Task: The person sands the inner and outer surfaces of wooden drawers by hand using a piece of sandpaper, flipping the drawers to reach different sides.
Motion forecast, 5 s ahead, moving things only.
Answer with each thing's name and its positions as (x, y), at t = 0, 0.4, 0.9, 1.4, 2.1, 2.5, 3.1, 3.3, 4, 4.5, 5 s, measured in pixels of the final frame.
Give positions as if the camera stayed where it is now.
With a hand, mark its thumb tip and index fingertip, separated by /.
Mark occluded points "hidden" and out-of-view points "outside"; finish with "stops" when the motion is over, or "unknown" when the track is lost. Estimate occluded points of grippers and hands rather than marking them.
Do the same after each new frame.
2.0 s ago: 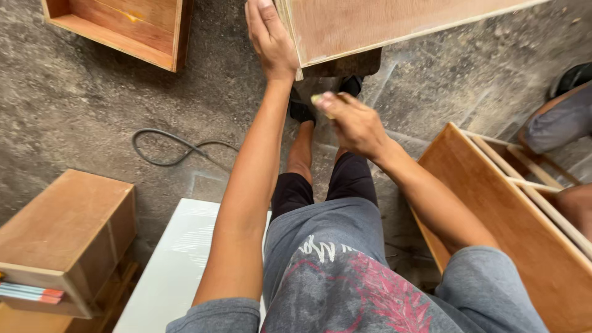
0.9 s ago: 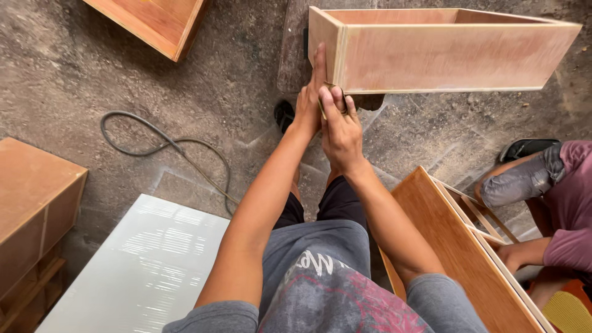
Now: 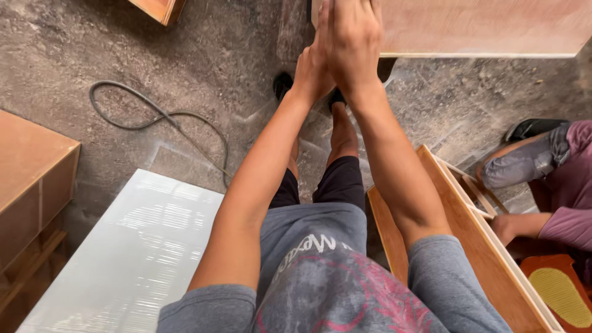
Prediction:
pale wooden drawer: (458, 23) (438, 35) (452, 25) (458, 23) (455, 35) (444, 38) (445, 42) (450, 47) (434, 52) (435, 49) (458, 31)
folded piece of sandpaper: (353, 25) (353, 37) (354, 54) (357, 15) (340, 103) (322, 100) (362, 101) (342, 103) (342, 87) (342, 76) (340, 4)
left hand: (343, 56)/(320, 11) (337, 62)/(313, 15) (338, 68)/(315, 15) (338, 62)/(317, 10) (339, 63)/(317, 14) (334, 67)/(317, 16) (338, 70)/(318, 19) (330, 69)/(316, 20) (332, 64)/(323, 25) (335, 69)/(320, 20) (334, 61)/(320, 18)
right hand: (328, 24)/outside (324, 40)/(329, 17) (352, 54)/(357, 28) (352, 29)/(354, 8) (342, 104)/(345, 87) (327, 99)/(325, 94) (354, 114)/(359, 103) (347, 106)/(348, 95) (327, 45)/(327, 29) (345, 95)/(327, 87) (332, 27)/outside

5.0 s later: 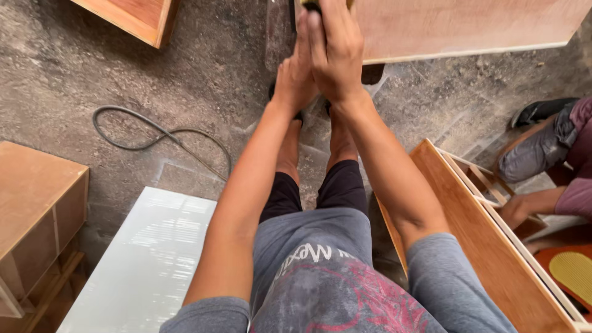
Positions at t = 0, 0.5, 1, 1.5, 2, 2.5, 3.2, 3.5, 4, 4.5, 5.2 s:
pale wooden drawer: (444, 24) (451, 9) (460, 12) (461, 9) outside outside outside outside outside (443, 29) (465, 32)
folded piece of sandpaper: (319, 6) (414, 18) outside (332, 48) (363, 18) outside outside outside (354, 61) (412, 65) (345, 73)
left hand: (323, 62)/(304, 20) (297, 58)/(292, 17) (361, 44)/(308, 9) (331, 51)/(307, 19) (330, 8)/outside outside outside outside outside outside outside
right hand: (314, 30)/(318, 2) (423, 36)/(430, 2) (413, 5)/outside (346, 55)/(332, 29) (399, 23)/outside outside outside (417, 1)/outside (373, 58)/(366, 35) (390, 64)/(401, 46) (355, 64)/(369, 46)

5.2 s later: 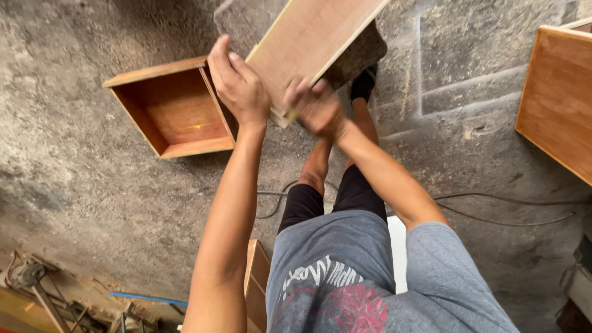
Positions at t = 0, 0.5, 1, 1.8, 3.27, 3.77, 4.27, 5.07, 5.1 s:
pale wooden drawer: (314, 39) (317, 29) (329, 19) (343, 4) (318, 28) (315, 24) (315, 16) outside outside
folded piece of sandpaper: (292, 113) (331, 74) (369, 33) outside hidden (283, 113) (268, 96) outside (330, 23)
left hand: (229, 55)/(223, 37) (228, 56)/(223, 41) (233, 57)/(230, 42) (234, 53)/(231, 36) (230, 58)/(221, 42) (224, 56)/(217, 39) (221, 61)/(211, 44) (217, 58)/(205, 39) (217, 59)/(205, 40)
right hand: (300, 97)/(288, 87) (337, 61)/(334, 40) outside outside (369, 35)/outside (301, 89)/(293, 71) (277, 80)/(263, 62) outside outside

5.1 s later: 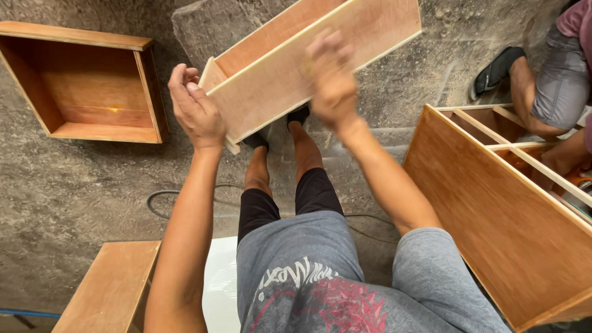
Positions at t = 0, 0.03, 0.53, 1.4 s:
folded piece of sandpaper: (313, 67) (296, 85) (269, 96) (224, 114)
left hand: (189, 85)/(181, 65) (189, 86)/(180, 65) (189, 90)/(180, 69) (188, 86)/(190, 77)
right hand: (333, 65)/(326, 47) (321, 75)/(314, 55) (386, 55)/(388, 29) (236, 117)/(220, 102)

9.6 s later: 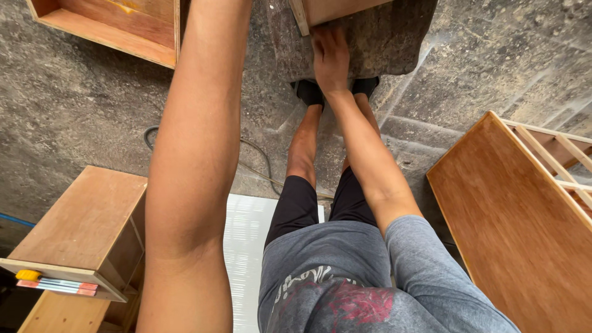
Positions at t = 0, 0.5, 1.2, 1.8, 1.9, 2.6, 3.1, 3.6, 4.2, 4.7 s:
pale wooden drawer: hidden hidden (533, 25) (510, 25) (496, 33) (455, 49) (387, 7) (368, 11) (367, 20) (359, 21)
folded piece of sandpaper: (400, 93) (428, 131) (549, 136) outside outside outside outside (542, 45) outside (488, 11)
right hand: (316, 44)/(313, 36) (416, 130)/(432, 118) (545, 131)/(550, 115) outside outside outside outside/(561, 8) (552, 30)/(551, 13) outside (474, 9)/outside

